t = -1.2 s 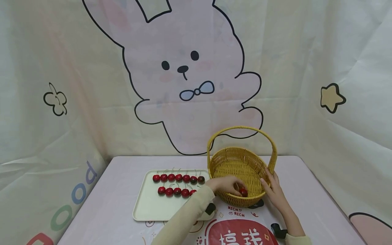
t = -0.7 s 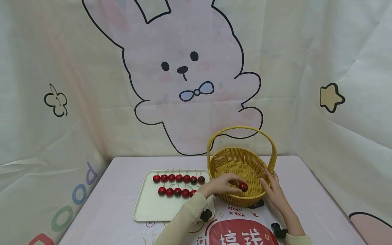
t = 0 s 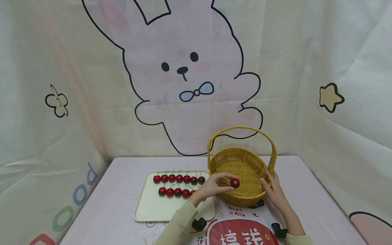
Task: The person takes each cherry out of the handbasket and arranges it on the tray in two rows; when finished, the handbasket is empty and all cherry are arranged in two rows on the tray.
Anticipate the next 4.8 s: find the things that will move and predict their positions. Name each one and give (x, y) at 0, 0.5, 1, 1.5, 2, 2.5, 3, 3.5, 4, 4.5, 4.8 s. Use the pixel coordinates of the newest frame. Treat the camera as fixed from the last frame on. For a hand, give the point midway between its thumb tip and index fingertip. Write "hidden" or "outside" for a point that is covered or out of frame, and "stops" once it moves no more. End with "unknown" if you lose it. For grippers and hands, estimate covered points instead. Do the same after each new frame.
red cherry: (235, 183) (226, 186) (211, 187) (195, 189) (182, 184) (166, 181) (155, 184) (153, 188) stops
left hand: (238, 185) (230, 189) (215, 190) (198, 191) (185, 186) (169, 184) (158, 185) (156, 190) stops

